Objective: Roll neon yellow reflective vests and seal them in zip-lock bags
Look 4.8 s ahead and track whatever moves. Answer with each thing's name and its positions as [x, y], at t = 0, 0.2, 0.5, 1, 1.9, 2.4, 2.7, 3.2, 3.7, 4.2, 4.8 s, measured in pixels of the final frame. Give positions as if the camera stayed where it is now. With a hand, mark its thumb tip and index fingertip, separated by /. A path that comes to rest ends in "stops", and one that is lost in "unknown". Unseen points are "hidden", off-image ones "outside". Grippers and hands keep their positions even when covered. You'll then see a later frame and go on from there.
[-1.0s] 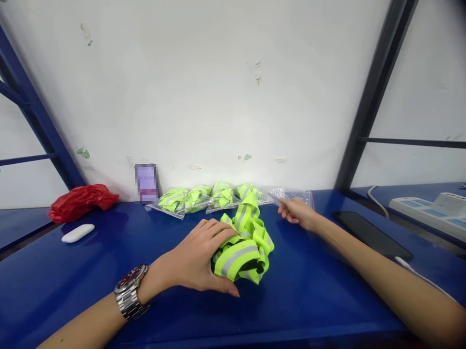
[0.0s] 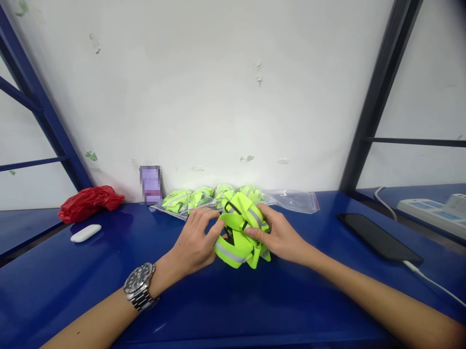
neon yellow reflective strap vest: [242, 231] [248, 224] [243, 232] [241, 232] [236, 226] [226, 210] [234, 224] [247, 199] [249, 167] [239, 208] [232, 205]
left hand: [218, 234]/[228, 225] [214, 234]/[227, 223] [201, 222]/[219, 217] [241, 242]/[234, 233] [209, 192]/[204, 196] [180, 136]/[174, 139] [209, 169]/[203, 169] [244, 268]/[239, 222] [204, 171]/[216, 167] [211, 185]/[222, 184] [223, 229]/[228, 202]
right hand: [245, 231]/[246, 220] [258, 209]/[257, 202] [257, 211]/[254, 202] [248, 228]/[242, 216] [246, 212]/[245, 191] [242, 194]/[243, 197] [244, 193]/[243, 193] [258, 141]/[242, 146] unknown

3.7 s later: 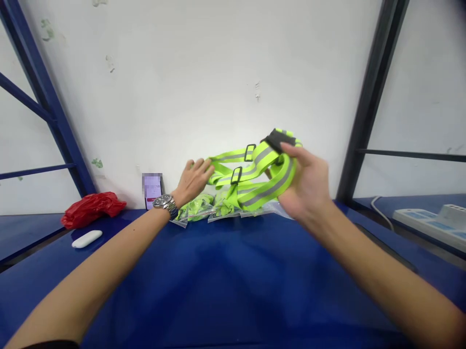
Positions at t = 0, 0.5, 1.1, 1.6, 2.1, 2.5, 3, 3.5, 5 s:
neon yellow reflective strap vest: [248, 176] [238, 215] [231, 212] [228, 211] [229, 210] [229, 217] [227, 212] [227, 215] [231, 217]
left hand: [205, 180]/[217, 176] [212, 193]/[222, 191] [223, 235]/[228, 209] [226, 250]/[237, 222] [235, 250]/[236, 229] [230, 248]/[229, 223] [217, 236]/[214, 213] [223, 243]/[220, 217] [231, 254]/[232, 223]

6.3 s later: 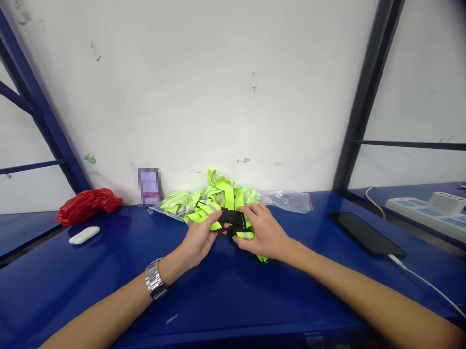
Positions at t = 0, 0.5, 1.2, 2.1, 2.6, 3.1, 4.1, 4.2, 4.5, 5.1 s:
left hand: [222, 211]/[220, 204] [221, 217]/[221, 210] [223, 238]/[228, 234] [227, 233]/[228, 238] [250, 251]/[236, 251] [248, 250]/[238, 249] [240, 257]/[244, 256] [240, 258]/[243, 259] [241, 262]/[245, 256] [226, 251]/[222, 248]
right hand: [237, 238]/[235, 215] [236, 219]/[230, 208] [243, 214]/[243, 213] [246, 231]/[246, 225] [250, 231]/[240, 224] unknown

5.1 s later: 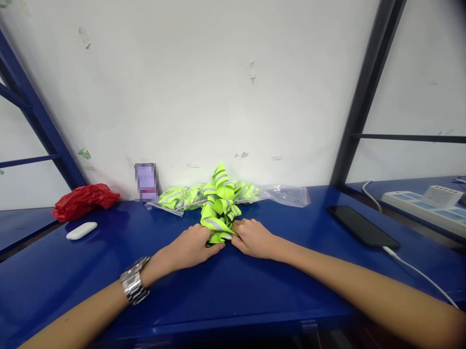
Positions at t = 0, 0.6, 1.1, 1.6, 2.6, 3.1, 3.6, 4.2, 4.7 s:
neon yellow reflective strap vest: [220, 208] [220, 207] [218, 208] [220, 209] [215, 218] [214, 218] [223, 227] [219, 220] [221, 217]
left hand: [222, 245]/[219, 241] [225, 247]/[229, 224] [220, 247]/[226, 225] [219, 236]/[224, 229] [221, 261]/[226, 233] [223, 245]/[223, 239] [223, 247]/[221, 227] [218, 236]/[220, 231] [221, 245]/[222, 233]
right hand: [234, 235]/[235, 236] [232, 237]/[231, 233] [231, 246]/[220, 227] [231, 233]/[229, 233] [229, 230]/[233, 240] [225, 240]/[229, 236] [226, 238]/[236, 237] [225, 230]/[230, 223] [231, 244]/[232, 234]

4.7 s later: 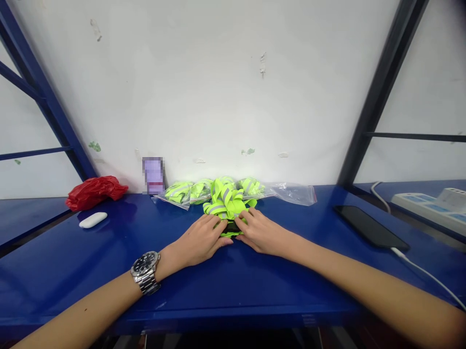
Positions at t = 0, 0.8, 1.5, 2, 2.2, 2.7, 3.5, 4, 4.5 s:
neon yellow reflective strap vest: [229, 210] [230, 210] [239, 218] [227, 219] [227, 218] [226, 219] [227, 220] [225, 216] [228, 230]
left hand: [228, 237]/[230, 226] [222, 226]/[225, 225] [224, 233]/[229, 225] [222, 229]/[225, 225] [222, 230]/[223, 228] [223, 228]/[226, 222] [226, 238]/[228, 224] [229, 238]/[226, 225] [225, 223]/[217, 229]
right hand: [238, 237]/[239, 227] [241, 226]/[239, 223] [237, 225]/[232, 222] [235, 225]/[233, 224] [233, 225]/[231, 226] [233, 224]/[233, 217] [233, 244]/[234, 224] [234, 234]/[230, 221] [228, 219]/[238, 224]

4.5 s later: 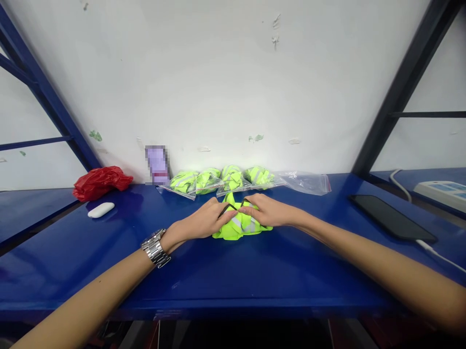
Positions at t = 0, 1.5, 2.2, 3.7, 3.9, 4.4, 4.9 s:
neon yellow reflective strap vest: [239, 221] [239, 224] [236, 217] [247, 198] [249, 198] [253, 203] [260, 203]
left hand: [236, 213]/[227, 220] [234, 214]/[236, 209] [235, 203]/[238, 208] [253, 201]/[248, 185] [252, 193]/[245, 182] [249, 192]/[240, 178] [241, 182]/[246, 173]
right hand: [239, 209]/[249, 215] [241, 213]/[251, 218] [236, 224]/[242, 209] [249, 209]/[248, 194] [247, 205]/[249, 194] [254, 210]/[240, 197] [252, 195]/[245, 187]

